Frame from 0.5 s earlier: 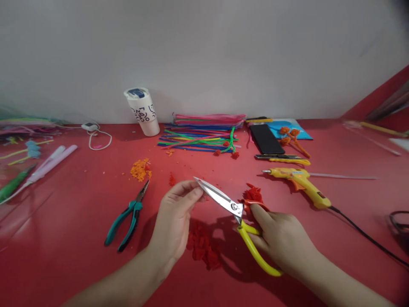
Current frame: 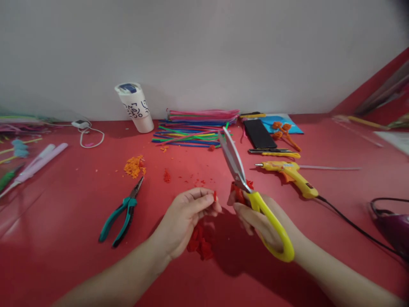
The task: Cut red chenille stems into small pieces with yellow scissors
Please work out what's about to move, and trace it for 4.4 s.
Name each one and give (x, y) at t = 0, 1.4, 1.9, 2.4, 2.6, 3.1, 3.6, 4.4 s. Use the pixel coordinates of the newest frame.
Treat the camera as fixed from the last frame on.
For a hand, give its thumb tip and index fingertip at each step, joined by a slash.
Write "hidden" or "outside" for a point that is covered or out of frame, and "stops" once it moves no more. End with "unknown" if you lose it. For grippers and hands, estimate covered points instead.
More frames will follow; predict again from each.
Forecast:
yellow-handled scissors: (246, 188) (231, 204) (231, 205) (231, 205) (231, 205) (235, 203) (250, 184) (247, 184)
small red chenille piece: (215, 196) (193, 178) (192, 178) (192, 178) (192, 178) (200, 180) (228, 205) (231, 208)
left hand: (213, 197)/(216, 203) (195, 184)/(197, 183) (195, 183)/(196, 184) (195, 183)/(197, 182) (195, 183)/(197, 182) (201, 185)/(204, 186) (225, 207)/(228, 214) (231, 211)/(228, 218)
right hand: (232, 203)/(236, 210) (233, 216)/(242, 211) (233, 215)/(242, 212) (230, 217)/(242, 212) (231, 219)/(243, 214) (232, 213)/(244, 215) (234, 205)/(234, 206) (235, 205)/(235, 207)

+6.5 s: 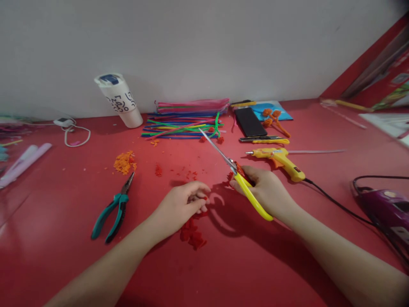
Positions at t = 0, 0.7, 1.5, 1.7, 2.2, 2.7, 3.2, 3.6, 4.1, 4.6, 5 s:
yellow-handled scissors: (235, 171) (227, 185) (221, 192) (221, 193) (221, 193) (221, 193) (221, 187) (235, 171) (229, 180) (221, 191) (220, 193)
small red chenille piece: (206, 199) (216, 202) (181, 168) (180, 168) (180, 168) (179, 169) (189, 172) (218, 200) (213, 194) (181, 169) (179, 168)
left hand: (206, 201)/(211, 195) (218, 209)/(217, 210) (183, 173)/(183, 173) (183, 173)/(182, 172) (182, 173)/(183, 171) (182, 172)/(182, 171) (189, 175)/(188, 176) (219, 202)/(220, 205) (216, 200)/(213, 200) (184, 174)/(182, 174) (181, 173)/(180, 174)
right hand: (233, 183)/(240, 185) (221, 204)/(225, 204) (221, 203)/(232, 199) (221, 203)/(232, 201) (221, 204)/(233, 201) (222, 205)/(232, 202) (219, 201)/(231, 200) (218, 192)/(219, 195) (219, 197)/(227, 199) (222, 202)/(231, 198) (221, 204)/(229, 199)

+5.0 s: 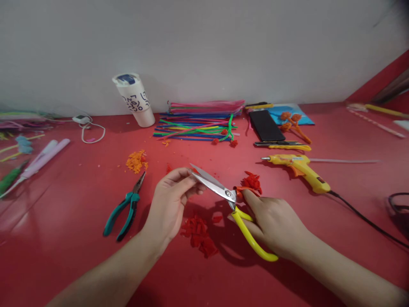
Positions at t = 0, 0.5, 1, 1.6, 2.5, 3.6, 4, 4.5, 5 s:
yellow-handled scissors: (234, 200) (234, 199) (234, 200) (237, 198) (241, 195) (235, 199) (235, 200) (243, 194) (257, 181)
small red chenille piece: (194, 171) (193, 171) (193, 172) (232, 203) (210, 181) (195, 172) (195, 171) (207, 179) (240, 213)
left hand: (196, 177)/(196, 178) (196, 177)/(196, 177) (196, 177)/(197, 176) (231, 204)/(232, 210) (214, 188)/(211, 187) (197, 178)/(199, 178) (198, 177)/(199, 178) (207, 182)/(210, 185) (240, 213)/(243, 221)

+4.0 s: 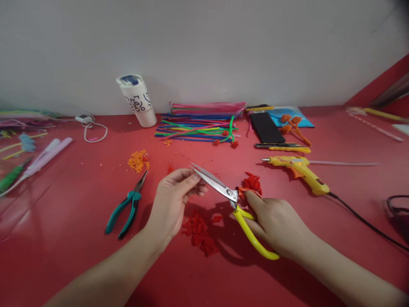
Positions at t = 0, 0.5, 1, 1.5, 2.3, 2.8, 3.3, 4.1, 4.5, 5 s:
yellow-handled scissors: (235, 200) (244, 194) (257, 181) (250, 190) (236, 198) (236, 199) (236, 200) (248, 188) (248, 191) (263, 164)
small red chenille piece: (197, 171) (209, 178) (240, 212) (234, 211) (197, 171) (197, 171) (197, 171) (212, 180) (235, 210) hidden
left hand: (199, 176)/(201, 177) (209, 181)/(212, 185) (241, 212)/(243, 220) (239, 216)/(236, 215) (200, 177)/(201, 177) (200, 176)/(200, 178) (200, 176)/(201, 178) (216, 188)/(215, 191) (234, 215)/(235, 219) (209, 186)/(206, 197)
right hand: (238, 210)/(247, 209) (238, 206)/(251, 210) (240, 203)/(244, 207) (238, 207)/(245, 212) (238, 211)/(247, 207) (238, 211)/(249, 210) (238, 211)/(248, 209) (241, 203)/(245, 210) (240, 208)/(245, 213) (261, 179)/(268, 186)

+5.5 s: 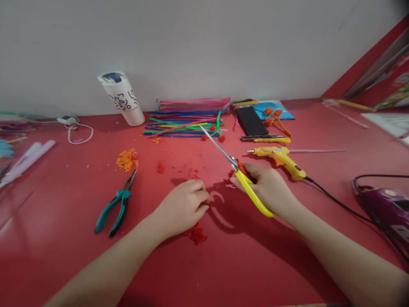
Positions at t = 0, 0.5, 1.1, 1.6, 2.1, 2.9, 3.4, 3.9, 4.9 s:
yellow-handled scissors: (235, 167) (239, 169) (226, 187) (225, 188) (224, 188) stops
small red chenille piece: hidden (199, 183) (216, 197) (216, 198) (216, 198) (184, 165) stops
left hand: (207, 205)/(207, 207) (202, 187)/(203, 188) (218, 202)/(212, 197) (214, 202)/(220, 205) (214, 202)/(220, 204) (187, 170)/(188, 171) stops
right hand: (234, 180)/(245, 184) (232, 182)/(238, 185) (220, 201)/(228, 204) (218, 200)/(228, 202) (218, 200)/(230, 203) (221, 201)/(233, 196) stops

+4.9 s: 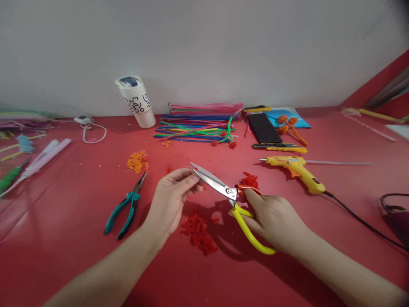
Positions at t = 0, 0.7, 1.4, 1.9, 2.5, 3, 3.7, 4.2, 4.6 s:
yellow-handled scissors: (234, 198) (235, 195) (247, 182) (243, 187) (234, 196) (234, 198) (235, 199) (235, 197) (251, 178)
small red chenille piece: (196, 171) (196, 169) (235, 211) (232, 210) (200, 173) (197, 171) (196, 170) (196, 169) (223, 192)
left hand: (199, 175)/(201, 175) (199, 176)/(200, 177) (237, 216)/(236, 222) (233, 214)/(231, 215) (204, 179)/(204, 179) (201, 177)/(201, 175) (201, 176)/(201, 176) (200, 175)/(201, 174) (222, 194)/(223, 197)
right hand: (235, 209)/(247, 207) (235, 206)/(253, 209) (235, 202)/(235, 205) (237, 212)/(240, 213) (233, 210)/(245, 208) (233, 212)/(246, 209) (235, 210)/(244, 208) (234, 209)/(251, 211) (239, 195)/(238, 202)

